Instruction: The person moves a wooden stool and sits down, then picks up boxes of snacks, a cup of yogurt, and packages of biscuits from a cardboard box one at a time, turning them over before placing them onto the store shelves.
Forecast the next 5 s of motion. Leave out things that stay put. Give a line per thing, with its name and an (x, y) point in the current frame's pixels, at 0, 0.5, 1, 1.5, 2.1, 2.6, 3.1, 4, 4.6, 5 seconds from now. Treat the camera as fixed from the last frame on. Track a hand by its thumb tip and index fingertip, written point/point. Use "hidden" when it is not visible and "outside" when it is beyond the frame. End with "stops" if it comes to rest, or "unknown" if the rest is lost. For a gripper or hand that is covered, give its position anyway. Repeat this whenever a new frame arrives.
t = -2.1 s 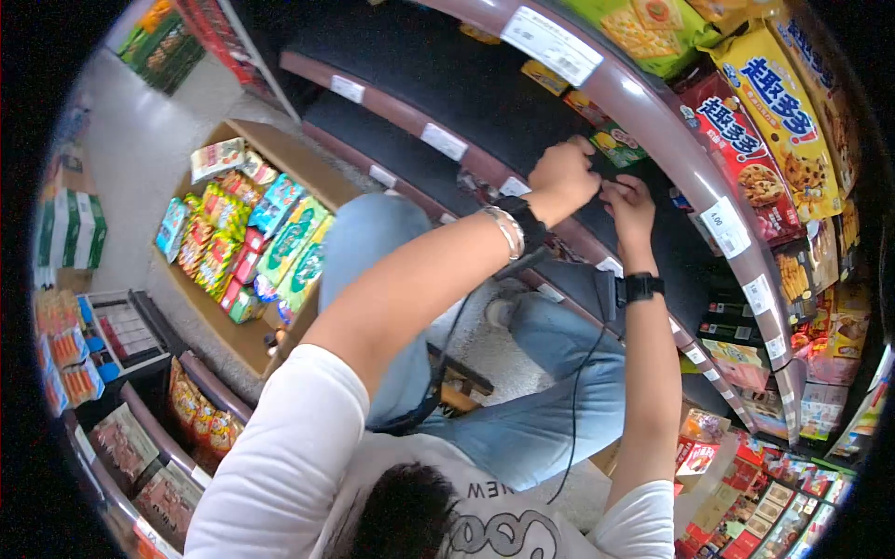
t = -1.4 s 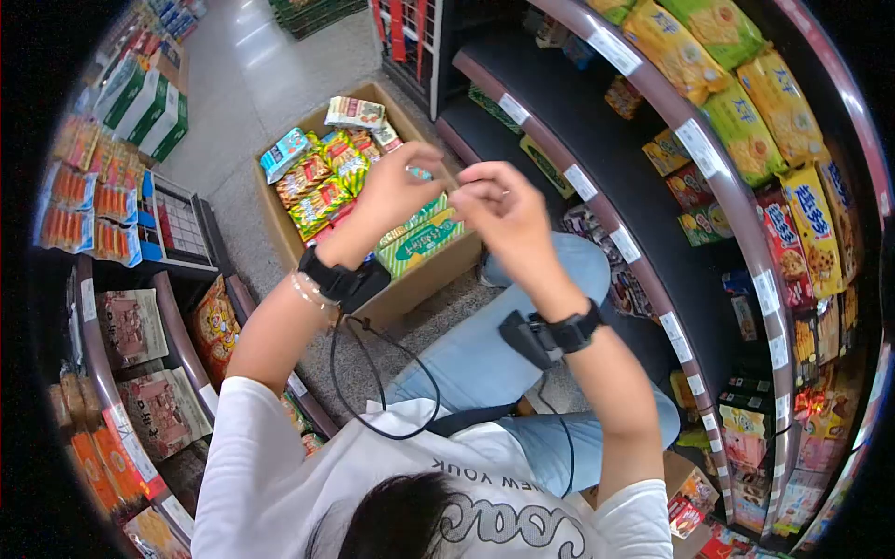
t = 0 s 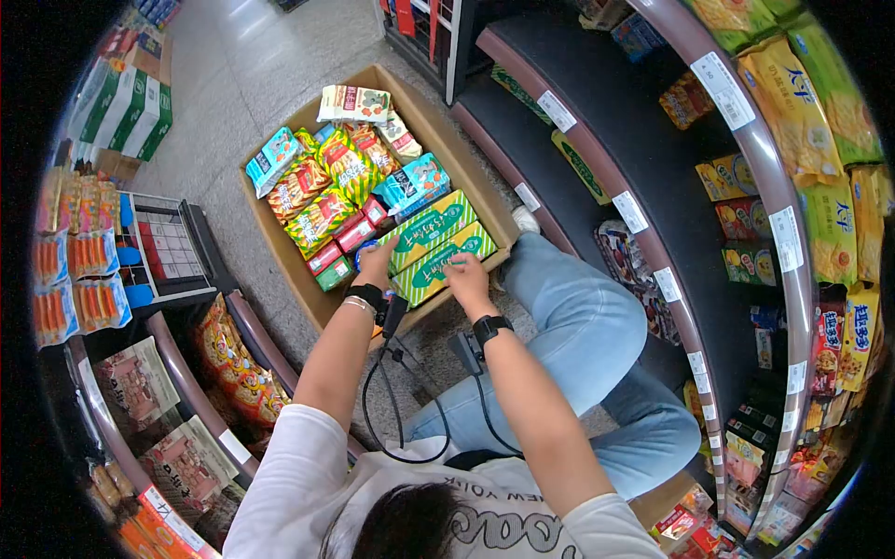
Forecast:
green striped biscuit package: (428, 229) (419, 220) (423, 241) (581, 325) (623, 355) (587, 319) (532, 296) (517, 162) (513, 120) (501, 101)
left hand: (400, 236)/(391, 244) (395, 241)/(402, 243) (386, 250)/(402, 242) (489, 322)/(482, 243) (565, 355)/(556, 276) (498, 307)/(488, 257) (421, 292)/(415, 232) (505, 131)/(480, 119) (517, 116)/(490, 101) (523, 121)/(496, 106)
right hand: (444, 266)/(452, 258) (427, 263)/(428, 268) (485, 295)/(485, 263) (678, 374)/(675, 332) (694, 398)/(689, 367) (667, 365)/(666, 328) (618, 376)/(641, 320) (537, 208)/(558, 194) (532, 153)/(556, 141) (526, 136)/(541, 124)

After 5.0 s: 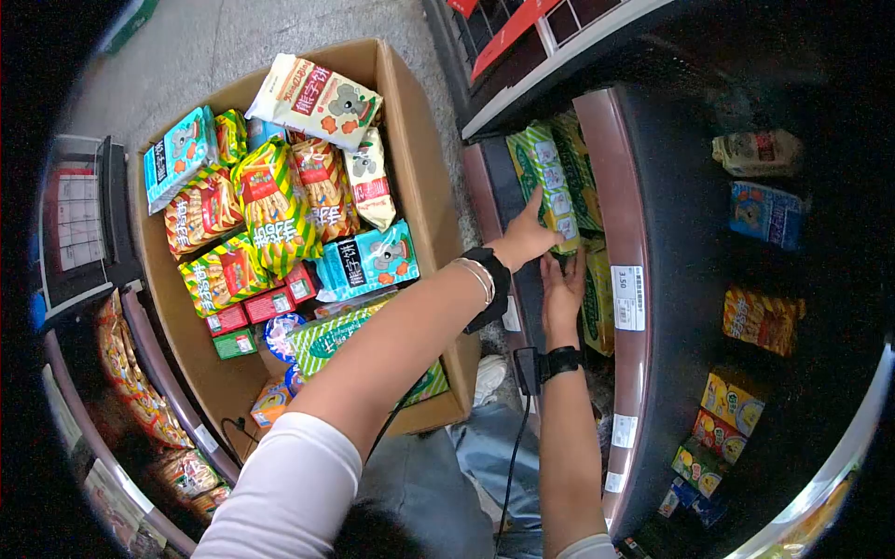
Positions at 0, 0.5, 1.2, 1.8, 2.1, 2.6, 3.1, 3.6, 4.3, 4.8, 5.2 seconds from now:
green striped biscuit package: (357, 347) (357, 347) (357, 347) (387, 372) (382, 370) (345, 336) (337, 443) outside (475, 542) outside outside
left hand: (561, 237)/(533, 184) (566, 232)/(558, 189) (346, 327)/(344, 308) (388, 405)/(369, 372) (386, 403)/(368, 375) (317, 420)/(323, 388) outside outside outside outside outside
right hand: (554, 260)/(579, 243) (557, 265)/(584, 242) (461, 377)/(461, 352) (412, 372)/(414, 347) (410, 388)/(399, 356) (453, 394)/(464, 349) outside outside outside outside outside

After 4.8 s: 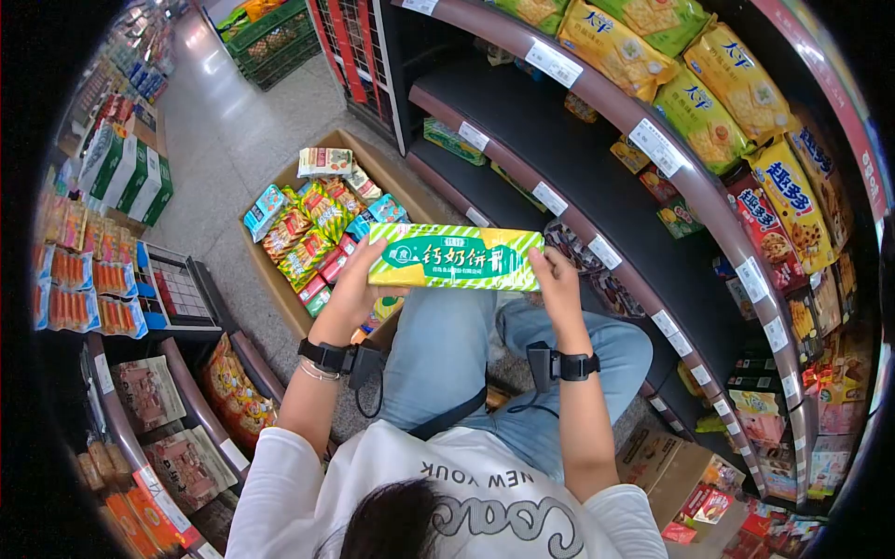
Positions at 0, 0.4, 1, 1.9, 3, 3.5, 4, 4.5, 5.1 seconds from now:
green striped biscuit package: (454, 257) (463, 252) (460, 246) (427, 181) (449, 158) (446, 148) stops
left hand: (379, 240)/(393, 230) (386, 242)/(405, 244) (381, 235)/(396, 228) (383, 172)/(381, 163) (430, 137)/(422, 136) (429, 135)/(420, 129) (414, 146)/(415, 148) (361, 257)/(358, 262) (358, 272)/(355, 282)
right hand: (527, 256)/(528, 251) (523, 266)/(534, 242) (533, 255)/(534, 241) (469, 190)/(476, 183) (469, 177)/(478, 175) (463, 176)/(476, 161) (458, 179)/(465, 168) (385, 224)/(389, 212) (384, 230)/(389, 222)

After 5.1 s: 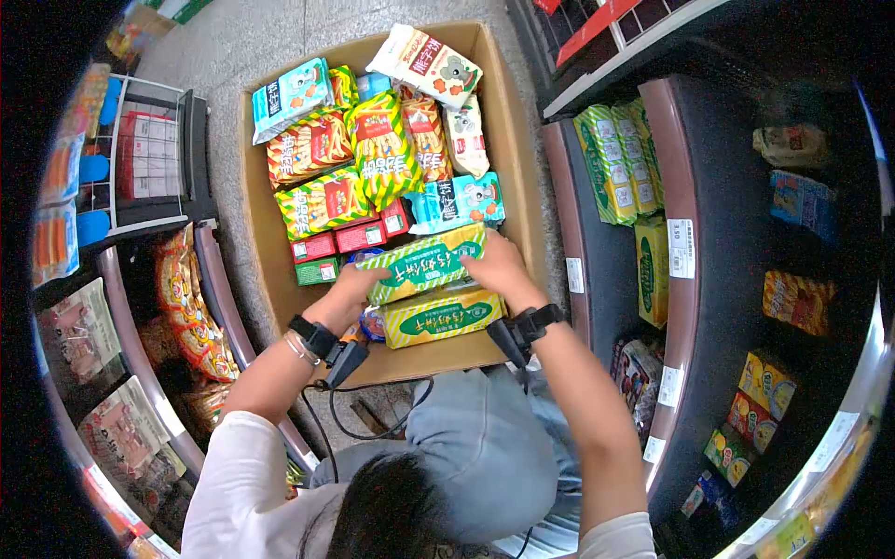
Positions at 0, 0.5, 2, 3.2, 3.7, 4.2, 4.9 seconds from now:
green striped biscuit package: (424, 263) (450, 260) (515, 528) (518, 528) (542, 481) (583, 290) (633, 181)
left hand: (389, 272)/(379, 270) (383, 293)/(374, 268) outside/(486, 536) outside/(456, 527) (456, 538)/(471, 465) (586, 275)/(565, 210) (628, 171)/(607, 126)
right hand: (462, 258)/(475, 241) (542, 274)/(558, 223) outside/(607, 550) outside/(620, 549) (596, 539)/(646, 506) (601, 374)/(640, 344) (630, 230)/(657, 227)

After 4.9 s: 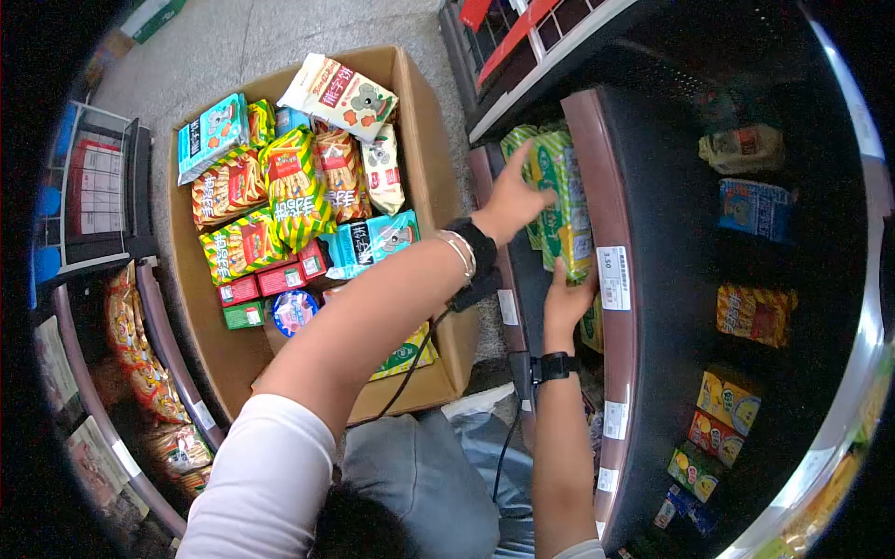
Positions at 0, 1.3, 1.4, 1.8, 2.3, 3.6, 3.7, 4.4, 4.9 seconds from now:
green striped biscuit package: (562, 205) (563, 179) stops
yellow striped biscuit package: (403, 354) (403, 354) (403, 354) (372, 360) (364, 348) outside outside outside outside
left hand: (553, 196)/(530, 148) (361, 283)/(365, 269) (336, 314)/(340, 302) (336, 354)/(313, 334) (325, 351)/(312, 326) outside outside outside outside
right hand: (559, 260)/(591, 253) (482, 334)/(487, 307) (421, 336)/(423, 309) (381, 323)/(392, 309) (395, 345)/(411, 316) outside outside outside outside

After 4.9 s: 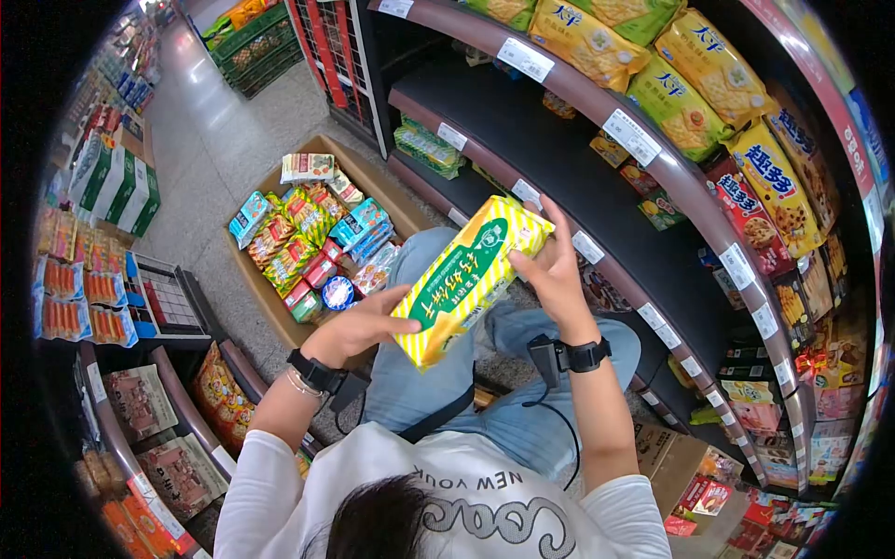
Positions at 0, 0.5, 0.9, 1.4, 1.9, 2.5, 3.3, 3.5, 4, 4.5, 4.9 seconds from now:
yellow striped biscuit package: (468, 279) (405, 241) (382, 208) (432, 185) (476, 196) (483, 184) (453, 168) stops
left hand: (418, 322)/(431, 297) (405, 265)/(412, 246) (384, 226)/(386, 208) (390, 168)/(397, 167) (456, 180)/(451, 178) (474, 179)/(457, 169) (362, 228)/(368, 232) (357, 257)/(359, 264) (370, 276)/(370, 280) stops
right hand: (510, 256)/(542, 199) (438, 311)/(443, 249) (435, 261)/(451, 224) (473, 221)/(488, 192) (505, 233)/(512, 214) (508, 217)/(522, 202) (457, 186)/(458, 187) (397, 142)/(400, 145) (358, 236)/(365, 235) (384, 255)/(398, 247) (386, 256)/(393, 257)

